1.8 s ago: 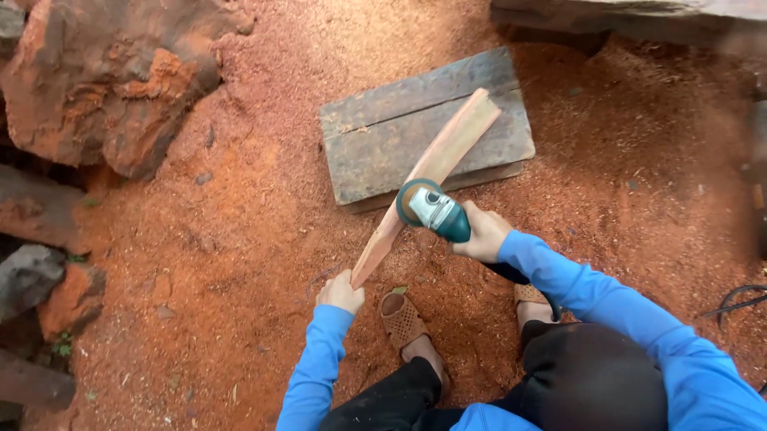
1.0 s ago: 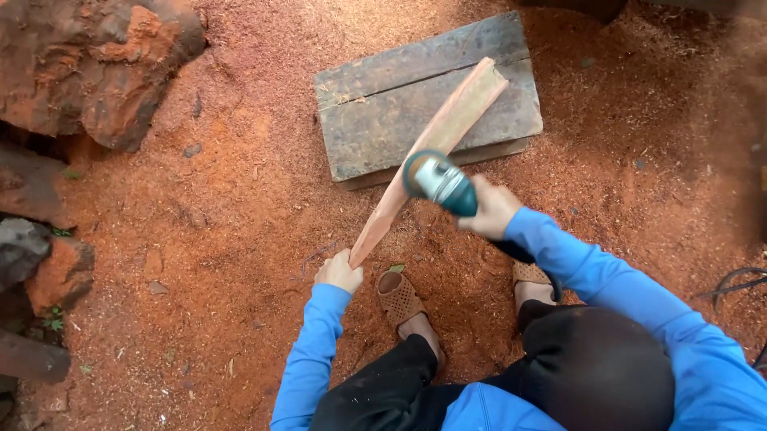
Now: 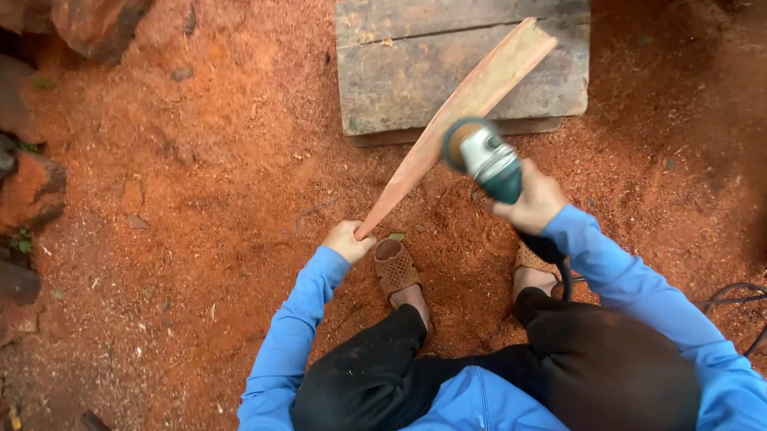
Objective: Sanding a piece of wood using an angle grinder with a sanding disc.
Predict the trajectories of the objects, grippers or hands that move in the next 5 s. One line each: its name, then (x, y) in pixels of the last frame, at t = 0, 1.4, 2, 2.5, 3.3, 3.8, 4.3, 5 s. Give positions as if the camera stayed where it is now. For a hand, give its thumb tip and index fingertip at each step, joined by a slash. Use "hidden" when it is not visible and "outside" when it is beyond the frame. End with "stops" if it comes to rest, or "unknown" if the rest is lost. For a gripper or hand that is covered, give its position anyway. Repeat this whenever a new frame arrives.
long tapered piece of wood: (446, 132) (454, 128) (453, 127) (451, 130) (458, 130) (461, 128) (465, 138) (463, 144)
teal and silver angle grinder: (500, 177) (496, 183) (476, 206) (467, 215) (498, 189) (500, 185) (492, 220) (489, 218)
left hand: (371, 242)/(372, 240) (383, 242)/(370, 235) (387, 250)/(384, 243) (389, 251)/(388, 250) (388, 257)/(389, 256) (390, 259)/(390, 256) (389, 261)/(391, 257) (396, 266)/(396, 258)
right hand: (490, 208)/(512, 175) (486, 214)/(503, 180) (470, 238)/(483, 198) (469, 248)/(480, 209) (489, 222)/(509, 183) (488, 216)/(506, 178) (490, 247)/(497, 207) (486, 251)/(498, 208)

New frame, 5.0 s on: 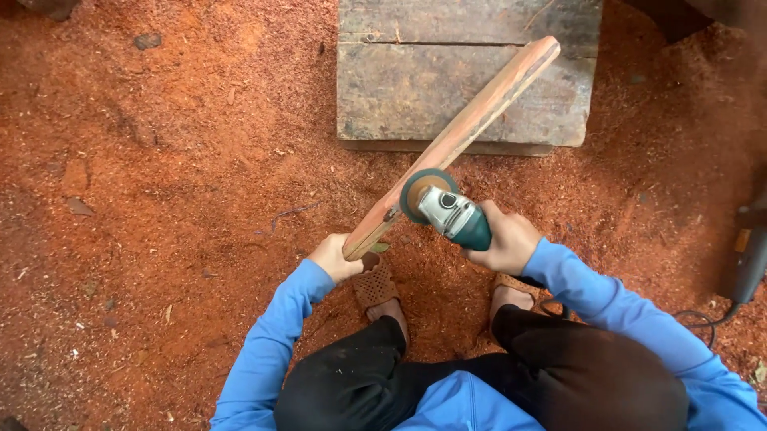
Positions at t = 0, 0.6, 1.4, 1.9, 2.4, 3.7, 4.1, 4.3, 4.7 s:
teal and silver angle grinder: (467, 225) (542, 163) (513, 184) (522, 184) (536, 151) (500, 193) (519, 179) (476, 219) (519, 175)
left hand: (367, 265)/(367, 256) (370, 265)/(363, 255) (364, 259)/(358, 247) (363, 249)/(354, 237) (362, 244)/(355, 233) (373, 249)/(370, 250) stops
right hand: (462, 257)/(476, 216) (511, 189)/(545, 161) (487, 215)/(513, 180) (498, 217)/(524, 183) (503, 183)/(533, 151) (488, 223)/(505, 189) (495, 210)/(521, 178) (469, 246)/(482, 210) (493, 198)/(524, 167)

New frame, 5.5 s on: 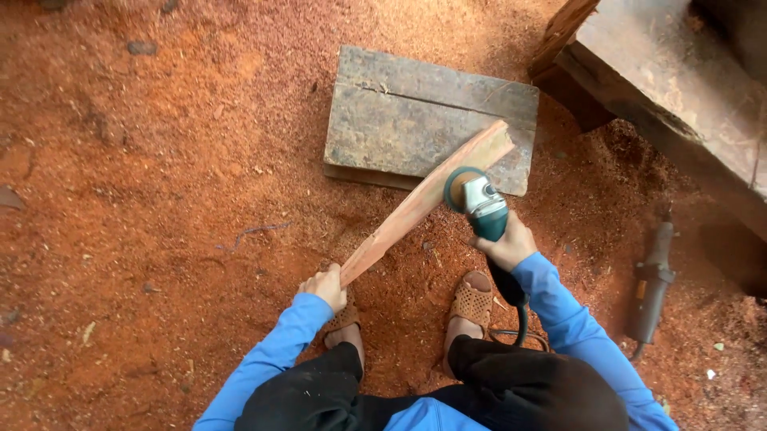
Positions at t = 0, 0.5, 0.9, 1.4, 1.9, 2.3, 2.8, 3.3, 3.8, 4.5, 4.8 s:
long tapered piece of wood: (422, 201) (414, 208) (405, 203) (414, 196) (411, 200) (427, 203) (428, 202) (423, 207) (405, 204) (408, 236) (408, 229)
teal and silver angle grinder: (489, 219) (470, 228) (502, 194) (446, 257) (488, 215) (507, 238) (456, 260) (512, 236) (565, 259) (579, 259) (518, 278)
left hand: (341, 287)/(334, 280) (339, 287)/(331, 280) (328, 287)/(315, 275) (323, 275)/(308, 263) (318, 273)/(312, 267) (331, 276)/(313, 261) (332, 273)/(313, 269) (333, 275)/(312, 270) (330, 303)/(313, 283) (375, 286)/(369, 272) (377, 278)/(364, 260)
right hand: (468, 242)/(493, 220) (459, 255)/(474, 224) (496, 223)/(506, 192) (447, 286)/(458, 254) (476, 240)/(496, 216) (490, 264)/(512, 239) (453, 289)/(465, 255) (486, 256)/(514, 236) (544, 267)/(561, 246) (550, 269)/(575, 238) (487, 298)/(514, 264)

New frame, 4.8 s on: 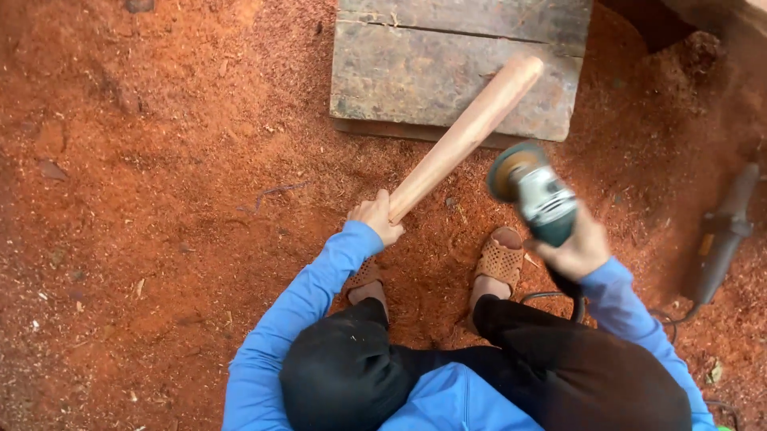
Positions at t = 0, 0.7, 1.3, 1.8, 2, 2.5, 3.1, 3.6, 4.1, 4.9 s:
teal and silver angle grinder: (552, 220) (512, 197) (487, 216) (563, 139) (549, 146) (512, 177) (541, 145) (508, 161) (563, 134) (536, 145)
right hand: (516, 243)/(550, 205) (496, 225)/(516, 187) (487, 244)/(497, 206) (538, 172)/(563, 139) (532, 181)/(552, 148) (510, 210)/(521, 173) (518, 184)/(542, 156) (498, 199)/(516, 163) (535, 164)/(563, 138) (508, 180)/(537, 146)

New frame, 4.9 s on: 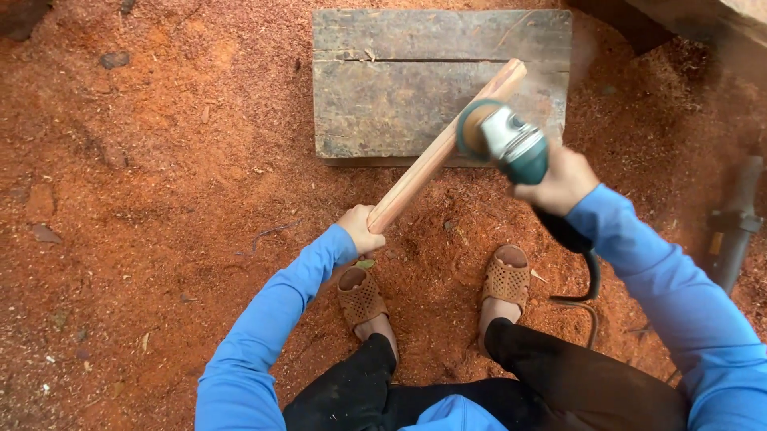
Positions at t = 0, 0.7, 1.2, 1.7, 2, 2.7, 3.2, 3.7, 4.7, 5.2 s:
long tapered piece of wood: (409, 187) (405, 185) (407, 186) (405, 180) (405, 183) (404, 186) (400, 188) (398, 191) (400, 186) (397, 175)
teal and silver angle grinder: (524, 157) (477, 198) (526, 145) (562, 151) (497, 203) (496, 168) (509, 168) (478, 184) (493, 167) (531, 172)
left hand: (381, 242)/(381, 233) (385, 240)/(385, 234) (385, 241)/(384, 235) (382, 244)/(382, 223) (379, 253)/(378, 219) (384, 256)/(377, 232) (379, 263)/(383, 226) (377, 264)/(380, 237) (376, 264)/(376, 237) (365, 243)/(360, 223)
right hand: (498, 196)/(525, 157) (480, 234)/(485, 191) (498, 185)/(523, 143) (540, 182)/(556, 135) (500, 237)/(498, 187) (490, 201)/(502, 165) (506, 205)/(517, 161) (479, 217)/(487, 178) (486, 206)/(503, 171) (515, 209)/(530, 163)

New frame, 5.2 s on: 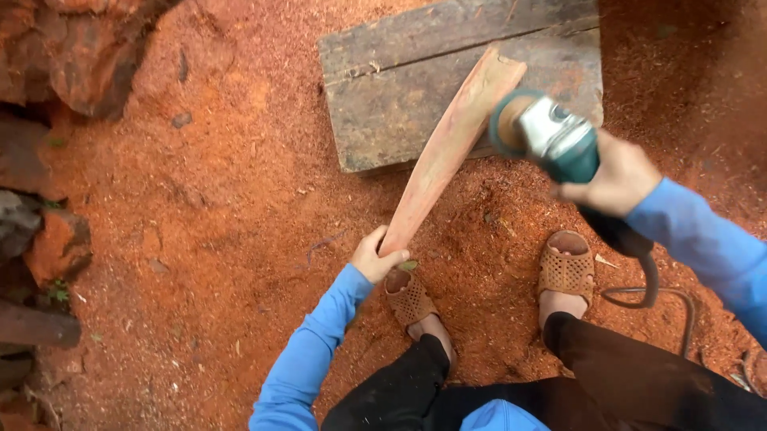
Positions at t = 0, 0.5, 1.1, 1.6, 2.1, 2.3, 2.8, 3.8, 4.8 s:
teal and silver angle grinder: (572, 152) (489, 224) (550, 137) (557, 146) (507, 194) (523, 167) (563, 128) (556, 141) (616, 211)
left hand: (404, 256)/(399, 236) (409, 261)/(399, 231) (403, 264)/(399, 235) (407, 266)/(408, 237) (404, 267)/(403, 247) (401, 267)/(404, 248) (402, 272)/(404, 245) (390, 281)/(402, 251) (426, 227)/(412, 201)
right hand: (558, 198)/(571, 141) (503, 257)/(502, 211) (538, 179)/(556, 138) (557, 190)/(566, 127) (515, 230)/(521, 186) (527, 201)/(532, 161) (550, 167)/(570, 128) (561, 182)/(562, 125) (589, 231)/(606, 202)

